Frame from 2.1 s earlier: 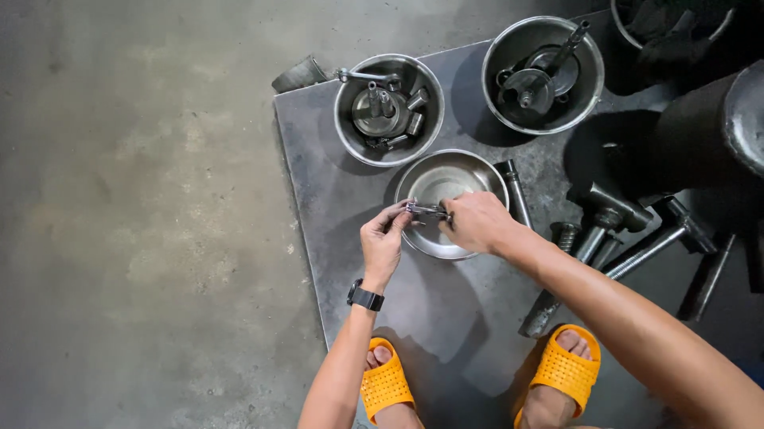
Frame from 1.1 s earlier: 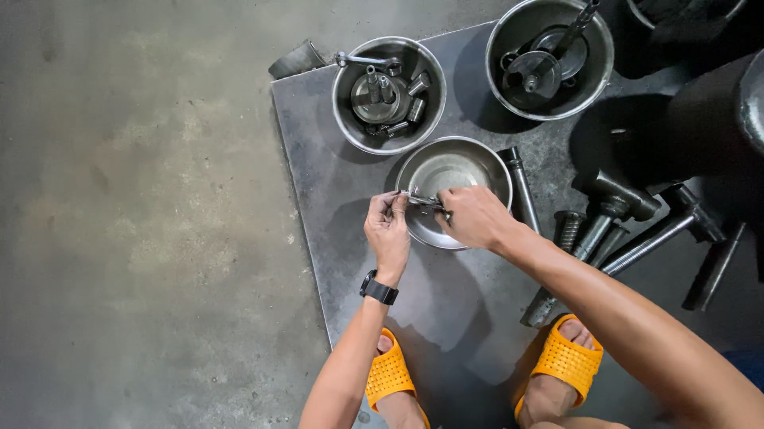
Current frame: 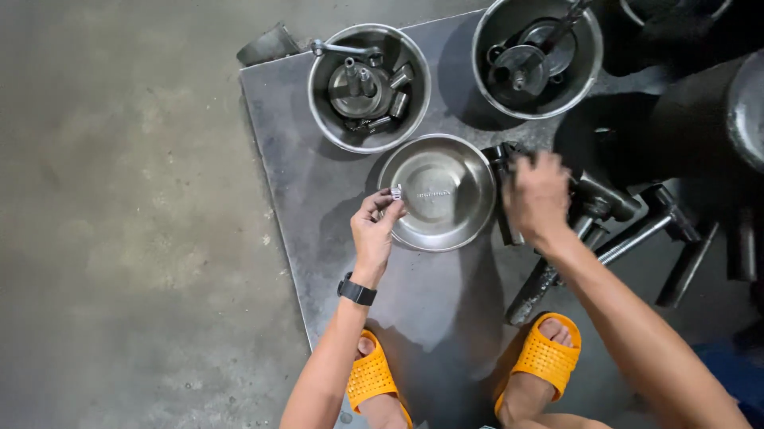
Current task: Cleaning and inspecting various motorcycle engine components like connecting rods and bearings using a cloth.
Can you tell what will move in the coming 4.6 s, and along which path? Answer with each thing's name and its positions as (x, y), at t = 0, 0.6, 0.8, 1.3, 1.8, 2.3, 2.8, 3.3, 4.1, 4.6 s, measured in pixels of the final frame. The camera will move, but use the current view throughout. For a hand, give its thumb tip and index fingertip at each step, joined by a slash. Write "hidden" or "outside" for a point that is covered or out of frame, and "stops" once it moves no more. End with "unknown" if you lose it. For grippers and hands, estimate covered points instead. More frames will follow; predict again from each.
metal pliers: (521, 161) (539, 172) stops
small needle bearing cage: (396, 192) (388, 197) (397, 195) (382, 200) (389, 198) (387, 195) (387, 195) (394, 198) stops
left hand: (400, 200)/(395, 200) (389, 205)/(389, 195) (398, 205)/(397, 193) (382, 209)/(383, 199) (390, 208)/(390, 198) (387, 205)/(388, 195) (385, 204)/(386, 193) (394, 209)/(396, 199) (392, 205)/(395, 195) (399, 209)/(400, 198)
right hand: (509, 183)/(518, 166) (424, 209)/(430, 202) (416, 198)/(416, 191) (418, 201)/(411, 193) (401, 204)/(398, 196) (417, 206)/(425, 197) (414, 201)/(421, 199) (402, 207)/(403, 197) (429, 177)/(432, 171) (405, 204)/(406, 195)

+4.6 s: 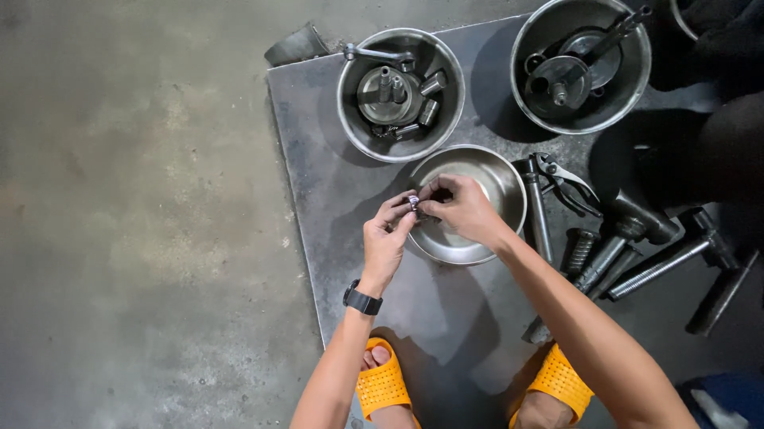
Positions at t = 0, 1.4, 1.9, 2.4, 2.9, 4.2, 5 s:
metal pliers: (567, 184) (567, 184) (567, 184) (543, 178) (452, 215) (450, 207) hidden
small needle bearing cage: (413, 201) (414, 209) (420, 211) (411, 208) (417, 203) (417, 200) (395, 187)
left hand: (414, 215)/(416, 203) (419, 221)/(417, 212) (424, 228)/(423, 216) (415, 219)/(414, 208) (415, 207)/(417, 206) (412, 201)/(418, 202) (394, 183)/(397, 187)
right hand: (421, 210)/(422, 200) (423, 218)/(423, 207) (420, 220)/(431, 209) (530, 194)/(551, 198) (461, 223)/(473, 221) (464, 224)/(467, 211) (458, 101)/(464, 94)

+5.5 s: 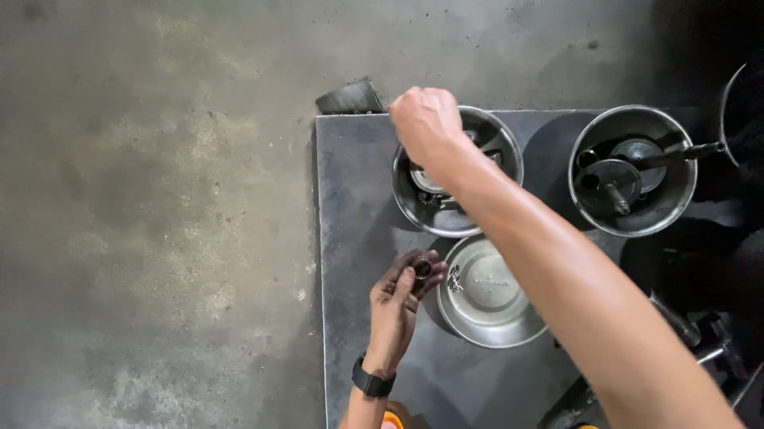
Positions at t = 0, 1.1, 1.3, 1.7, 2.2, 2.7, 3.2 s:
small needle bearing cage: (421, 269) (436, 293) (437, 292) (440, 287) hidden hidden hidden
shallow steel dish: (495, 290) (495, 290) (495, 290) (495, 290) (495, 290) (489, 292) (531, 314)
steel connecting rod: hidden (480, 312) (481, 317) (462, 319) (428, 218) (437, 237) (437, 237)
left hand: (409, 270)/(422, 251) (416, 292)/(432, 274) (418, 294)/(430, 270) (429, 290)/(436, 279) (411, 281)/(423, 270) (436, 288)/(419, 289) (454, 326)/(458, 344)
right hand: (418, 123)/(414, 127) (508, 312)/(501, 295) (510, 312)/(502, 296) (465, 326)/(446, 303) (439, 220)/(451, 215) (445, 212)/(453, 201) (650, 305)/(642, 298)

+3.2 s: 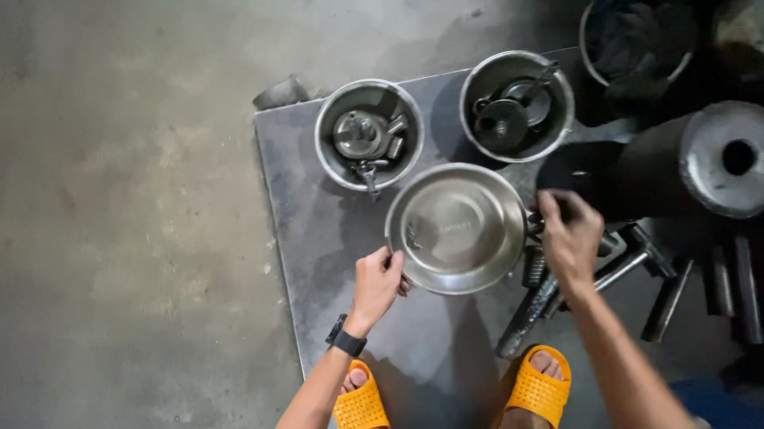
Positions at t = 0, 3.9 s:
shallow steel dish: (456, 229) (542, 165)
left hand: (398, 253)/(406, 269) (457, 192)/(456, 186)
right hand: (542, 197)/(539, 196) outside

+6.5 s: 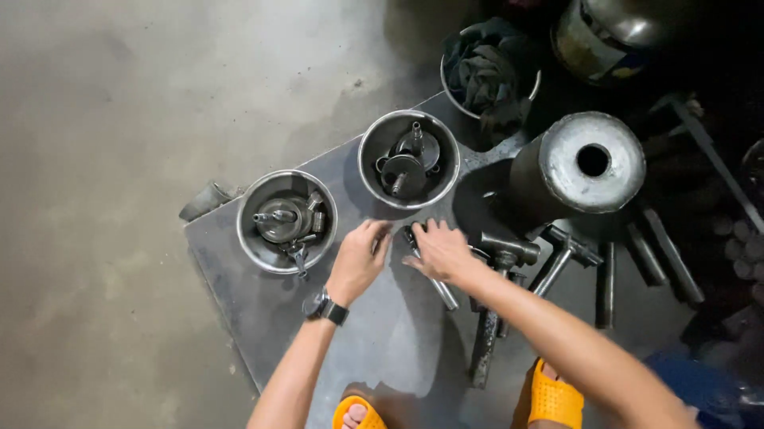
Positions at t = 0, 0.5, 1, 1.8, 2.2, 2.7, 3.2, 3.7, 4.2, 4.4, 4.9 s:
metal pliers: (473, 253) (458, 271) (445, 287) (445, 287) (445, 287) (445, 287) (445, 287) (445, 287) hidden hidden hidden
crankshaft half with short shaft: (402, 176) (402, 176) (398, 164) (389, 238) (387, 230) stops
crankshaft half with long shaft: (418, 149) (418, 149) (414, 133) (425, 215) (425, 209) stops
shiny steel bar tool: (433, 274) (433, 284) (410, 311) (410, 311) (383, 342) (443, 336) stops
dark teal cloth: (487, 66) (487, 66) (487, 66) (487, 66) (487, 66) (501, 51) outside (593, 41) (457, 284) stops
dark grey rag: (504, 117) (504, 117) (504, 117) (504, 117) (504, 117) (504, 117) (504, 117) (504, 117) (504, 117) (487, 91) (553, 17)
left hand: (388, 236)/(392, 226) (391, 192)/(390, 170) (405, 170)/(398, 162) (397, 246)/(389, 234) (366, 334)/(352, 328) unknown
right hand: (416, 263)/(421, 228) (434, 267)/(434, 254) (411, 140)/(418, 137) (428, 220)/(436, 219) (497, 117)/(490, 111) (454, 68)/(469, 44) outside outside (530, 84)/(540, 44) (511, 92)/(503, 74) outside

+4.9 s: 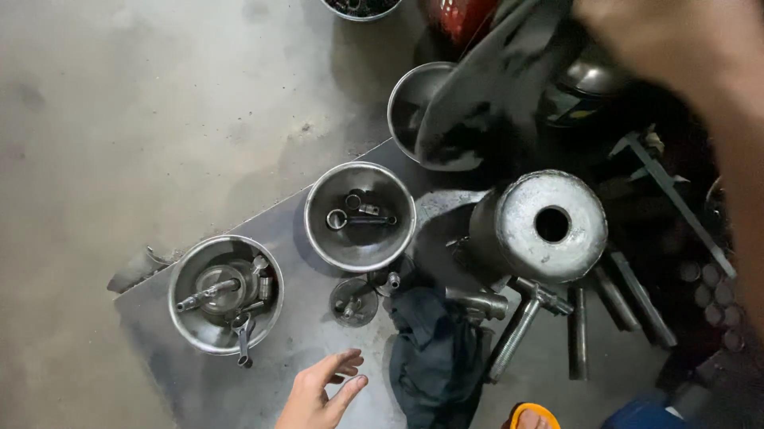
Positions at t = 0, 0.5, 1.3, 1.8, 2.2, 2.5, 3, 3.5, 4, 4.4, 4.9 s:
dark teal cloth: (436, 360) (436, 360) (436, 360) (436, 360) (435, 345) (448, 339) (449, 375) (439, 355) (453, 350) (425, 332) (426, 336)
dark grey rag: (495, 95) (471, 110) (437, 130) (426, 129) stops
shiny steel crank pin: (370, 210) (370, 210) (370, 210) (370, 210) (370, 210) (370, 210) (370, 210) (376, 205) (384, 198) (392, 256) (407, 362)
left hand: (362, 383)/(359, 357) (354, 394)/(351, 368) (371, 403)/(365, 368) (375, 368)/(371, 339) (406, 353)/(398, 347) (378, 341)/(384, 335) (432, 356)/(440, 344) (371, 206)/(354, 202) (388, 217)/(371, 192) (408, 350)/(405, 336) (387, 372)/(389, 356)

